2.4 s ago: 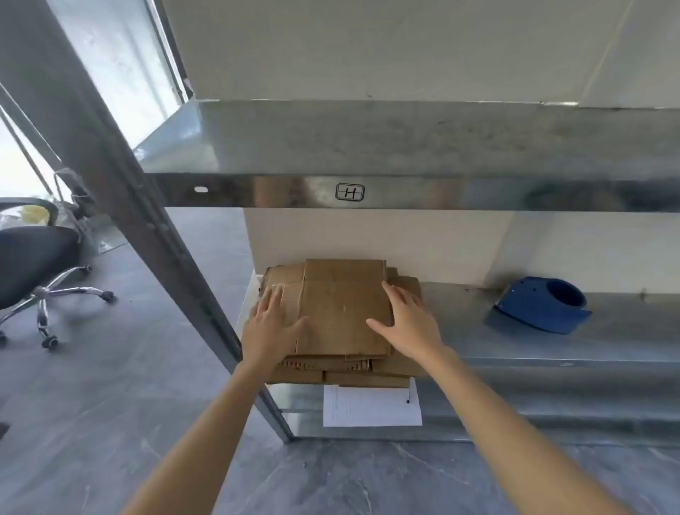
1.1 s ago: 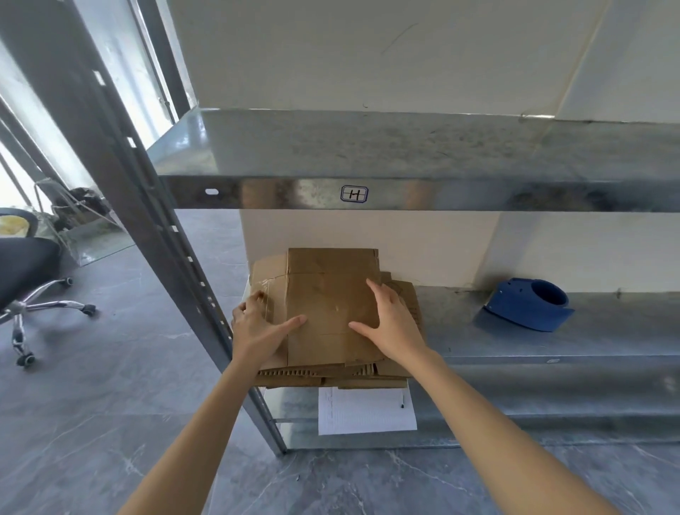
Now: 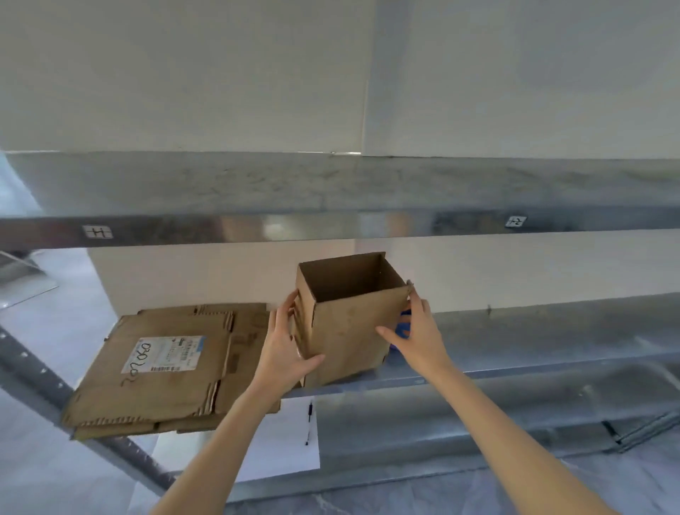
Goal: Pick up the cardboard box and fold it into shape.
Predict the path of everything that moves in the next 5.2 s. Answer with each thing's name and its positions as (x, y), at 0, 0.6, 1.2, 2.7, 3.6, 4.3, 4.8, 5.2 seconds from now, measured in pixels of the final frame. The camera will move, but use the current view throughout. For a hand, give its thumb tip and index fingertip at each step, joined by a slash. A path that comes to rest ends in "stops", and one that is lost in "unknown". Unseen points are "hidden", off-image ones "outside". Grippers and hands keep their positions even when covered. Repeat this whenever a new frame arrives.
small brown cardboard box: (348, 321) (344, 329) (338, 332) (341, 329) (385, 320) (392, 320) (369, 321) (383, 319)
blue tape dispenser: (402, 327) (402, 327) (402, 327) (400, 322) (462, 324) (483, 322) stops
left hand: (331, 355)/(297, 292) (317, 348)/(296, 301) (304, 326)/(301, 325) (334, 324)/(329, 308) (378, 312)/(371, 297) (380, 313)/(375, 294) (354, 315)/(349, 296) (372, 312)/(365, 293)
right hand: (375, 326)/(406, 282) (377, 336)/(383, 300) (372, 320)/(376, 322) (396, 333)/(388, 303) (465, 335)/(457, 304) (472, 307)/(478, 285) (387, 317)/(385, 293) (403, 313)/(400, 289)

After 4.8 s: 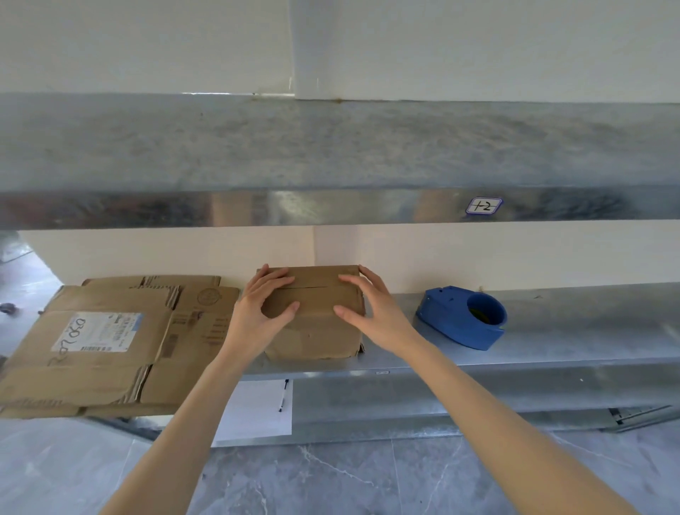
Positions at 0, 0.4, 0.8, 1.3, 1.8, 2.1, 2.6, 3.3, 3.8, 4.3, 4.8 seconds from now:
small brown cardboard box: (314, 311) (332, 309) (328, 314) (328, 336) (330, 331) (306, 324) (327, 323) (330, 325) (334, 325) (350, 328) (351, 328)
left hand: (297, 303)/(294, 279) (320, 300)/(315, 276) (316, 308)/(310, 283) (315, 331)/(310, 307) (320, 323)/(314, 301) (294, 316)/(291, 294) (323, 314)/(315, 288) (322, 315)/(315, 292) (322, 318)/(312, 298) (336, 321)/(327, 300) (325, 323)/(327, 298)
right hand: (335, 308)/(338, 277) (356, 303)/(358, 273) (353, 311)/(355, 278) (348, 336)/(352, 304) (349, 322)/(357, 295) (324, 316)/(333, 289) (350, 306)/(349, 284) (348, 310)/(340, 294) (381, 298)/(376, 279) (453, 330)/(455, 292) (453, 322)/(449, 283)

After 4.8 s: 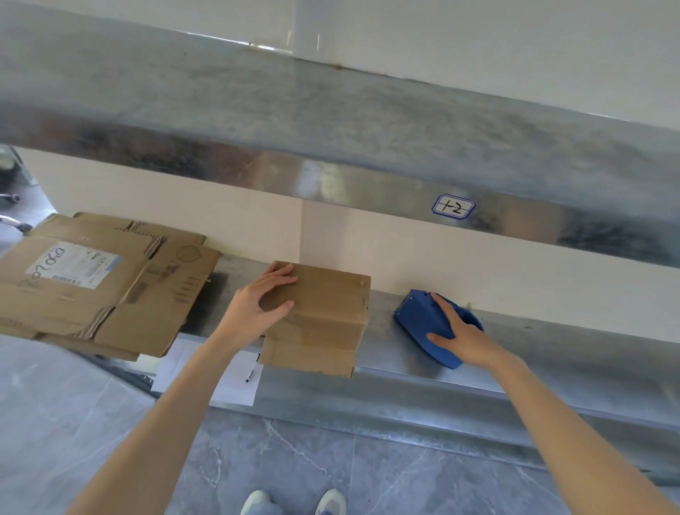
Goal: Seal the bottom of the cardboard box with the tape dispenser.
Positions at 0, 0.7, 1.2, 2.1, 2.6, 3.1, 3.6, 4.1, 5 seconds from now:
small brown cardboard box: (317, 315) (311, 314) (296, 329) (299, 327) (297, 328) (299, 328) (296, 328) (299, 330) (306, 328)
blue tape dispenser: (435, 326) (395, 287) (303, 280) (298, 282) (297, 284) (315, 286) (318, 293) (322, 300) (324, 289)
left hand: (292, 304)/(298, 279) (281, 304)/(284, 284) (276, 302)/(278, 278) (265, 271)/(283, 263) (265, 272)/(266, 263) (270, 298)/(258, 239) (269, 296)/(260, 239) (271, 298)/(258, 250) (262, 280)/(244, 245)
right hand: (428, 333)/(434, 292) (389, 302)/(397, 257) (295, 281)/(291, 237) (293, 294)/(283, 254) (296, 292)/(283, 254) (308, 296)/(297, 251) (311, 287)/(295, 256) (303, 288)/(288, 259) (302, 278)/(289, 255)

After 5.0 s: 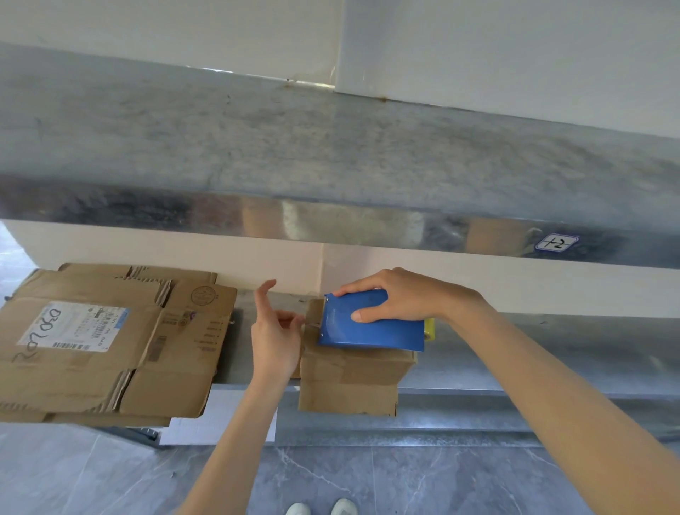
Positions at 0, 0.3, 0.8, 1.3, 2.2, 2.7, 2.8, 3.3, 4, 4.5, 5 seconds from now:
small brown cardboard box: (352, 361) (353, 361) (353, 360) (355, 360) (354, 364) (348, 343) stops
blue tape dispenser: (373, 321) (372, 321) (372, 321) (375, 322) (406, 335) (460, 331) (466, 330) (469, 326) (478, 333) (467, 334) (459, 331)
left hand: (297, 317)/(274, 282) (294, 320)/(283, 289) (303, 323)/(286, 315) (327, 367)/(324, 298) (337, 369)/(338, 300) (325, 360)/(326, 291) (325, 360)/(328, 291) (324, 359)/(328, 292) stops
right hand: (351, 313)/(332, 290) (350, 314)/(332, 291) (350, 312)/(331, 292) (351, 313)/(334, 291) (385, 334)/(363, 298) (441, 333)/(416, 294) (448, 333)/(422, 294) (458, 336)/(430, 294) (465, 341)/(440, 302) (450, 341)/(427, 303) (434, 335)/(410, 300)

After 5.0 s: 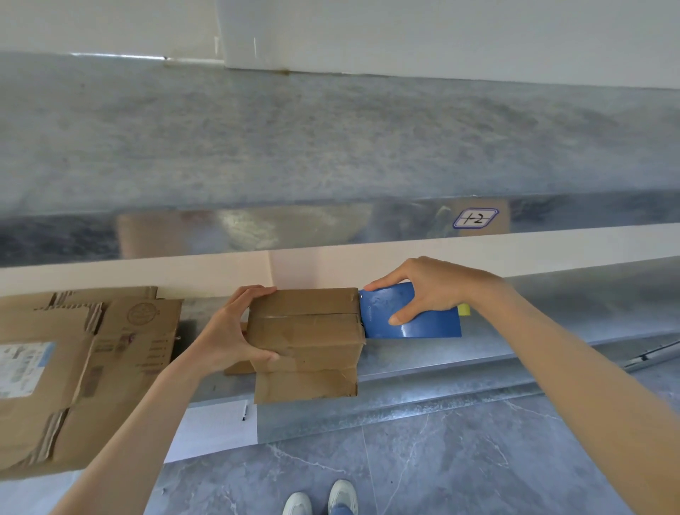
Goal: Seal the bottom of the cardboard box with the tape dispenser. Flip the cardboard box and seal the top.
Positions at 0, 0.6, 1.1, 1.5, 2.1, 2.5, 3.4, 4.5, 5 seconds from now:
blue tape dispenser: (410, 313) (404, 324) (405, 304) (403, 301) (402, 302) (415, 298) stops
left hand: (281, 357)/(277, 290) (283, 358)/(278, 290) (284, 358)/(273, 289) (286, 359)/(273, 290) (286, 355)/(267, 291) (284, 355)/(264, 289) (306, 348)/(284, 291) (311, 353)/(269, 285) (296, 357)/(275, 286)
right hand: (389, 321)/(362, 287) (382, 329)/(364, 288) (399, 318)/(406, 279) (397, 313)/(403, 276) (406, 293)/(408, 270) (342, 288)/(338, 267) (309, 330)/(289, 311) (305, 339)/(289, 306) (329, 295)/(325, 272)

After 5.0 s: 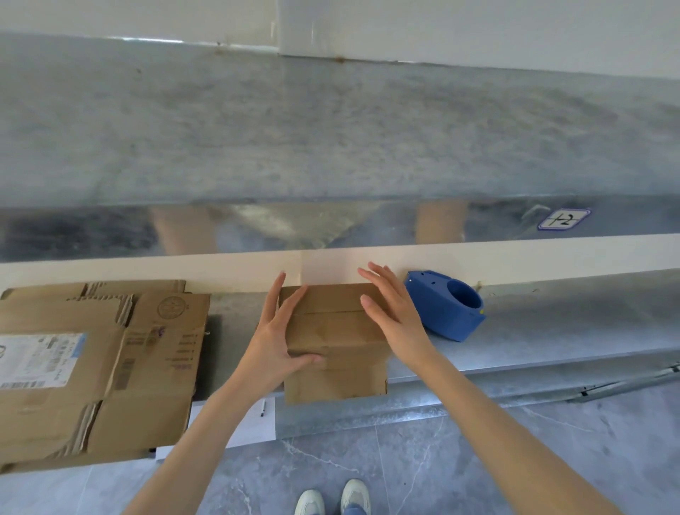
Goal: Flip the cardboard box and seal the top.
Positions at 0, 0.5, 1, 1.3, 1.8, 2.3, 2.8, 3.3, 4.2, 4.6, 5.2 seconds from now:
small brown cardboard box: (335, 337) (330, 336) (334, 342) (342, 346) (335, 342) (324, 347) (328, 346) (341, 348) (345, 343) (348, 350) (347, 356)
blue tape dispenser: (445, 305) (445, 305) (445, 305) (445, 305) (445, 305) (445, 305) (445, 305) (445, 307) (438, 301) (438, 298) (472, 323)
left hand: (328, 358)/(308, 284) (313, 355)/(283, 293) (277, 377)/(287, 374) (310, 365)/(284, 350) (337, 345)/(272, 329) (320, 349)/(265, 337) (319, 353)/(256, 341) (343, 355)/(297, 325) (393, 349)/(353, 313) (376, 336)/(341, 300) (406, 338)/(408, 316)
right hand: (363, 295)/(359, 271) (365, 301)/(358, 280) (358, 300)/(363, 296) (366, 284)/(349, 279) (360, 334)/(346, 304) (347, 343)/(321, 312) (360, 317)/(333, 289) (422, 290)/(410, 273) (440, 314)/(418, 272) (433, 310)/(418, 270) (481, 354)/(456, 317)

